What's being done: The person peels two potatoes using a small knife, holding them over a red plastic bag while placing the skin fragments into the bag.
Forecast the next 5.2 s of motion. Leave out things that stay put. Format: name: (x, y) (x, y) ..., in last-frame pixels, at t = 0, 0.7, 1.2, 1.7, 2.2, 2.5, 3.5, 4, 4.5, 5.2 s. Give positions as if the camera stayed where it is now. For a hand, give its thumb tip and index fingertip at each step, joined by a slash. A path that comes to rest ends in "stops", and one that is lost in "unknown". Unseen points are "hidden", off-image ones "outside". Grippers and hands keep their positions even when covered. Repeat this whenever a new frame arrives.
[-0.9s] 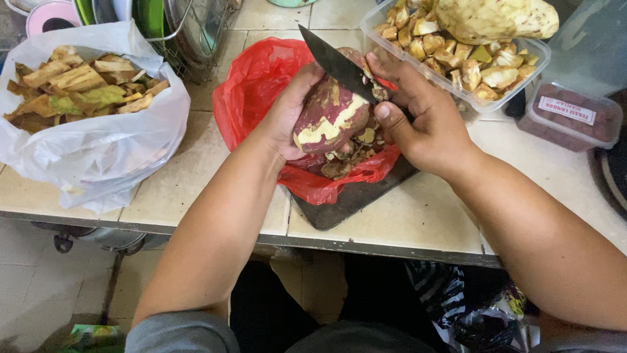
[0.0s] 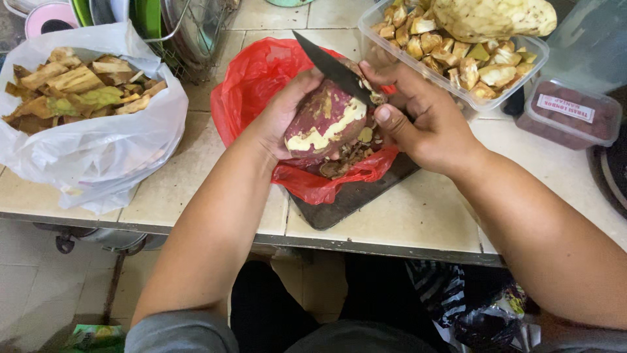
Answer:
purple-skinned sweet potato: (329, 114) (321, 118) (323, 122) (316, 128) (312, 131) (319, 134) (325, 136) (295, 91) (313, 55) (299, 77)
dark-bladed knife: (358, 87) (355, 98) (355, 93) (349, 112) (346, 119) (343, 110) (342, 110) (375, 100) (390, 85) (346, 91)
left hand: (315, 66)/(353, 82) (311, 73)/(346, 78) (320, 80)/(348, 83) (313, 98)/(343, 89) (311, 121)/(340, 88) (317, 126)/(339, 89) (324, 141)/(343, 99) (262, 72)/(323, 64) (272, 8)/(324, 19) (248, 45)/(298, 41)
right hand: (379, 111)/(368, 83) (379, 120)/(364, 69) (377, 116)/(361, 80) (374, 130)/(356, 77) (369, 137)/(351, 84) (371, 132)/(348, 95) (365, 130)/(354, 111) (385, 99)/(362, 66) (394, 78)/(375, 63) (362, 113)/(357, 81)

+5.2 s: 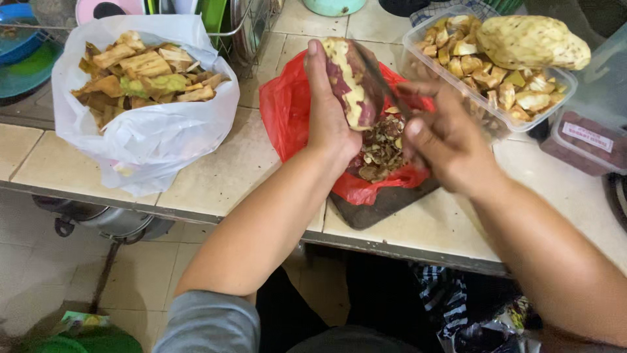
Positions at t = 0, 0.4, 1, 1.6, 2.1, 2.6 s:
dark-bladed knife: (397, 101) (384, 131) (393, 122) stops
left hand: (308, 47)/(350, 50) (325, 54)/(341, 50) (340, 69)/(324, 77) (335, 66)/(324, 78) (341, 67)/(322, 82) (340, 70)/(328, 82)
right hand: (411, 123)/(407, 93) (394, 151)/(398, 92) (401, 141)/(398, 98) (399, 139)/(394, 98) (400, 139)/(398, 96) (403, 138)/(402, 93)

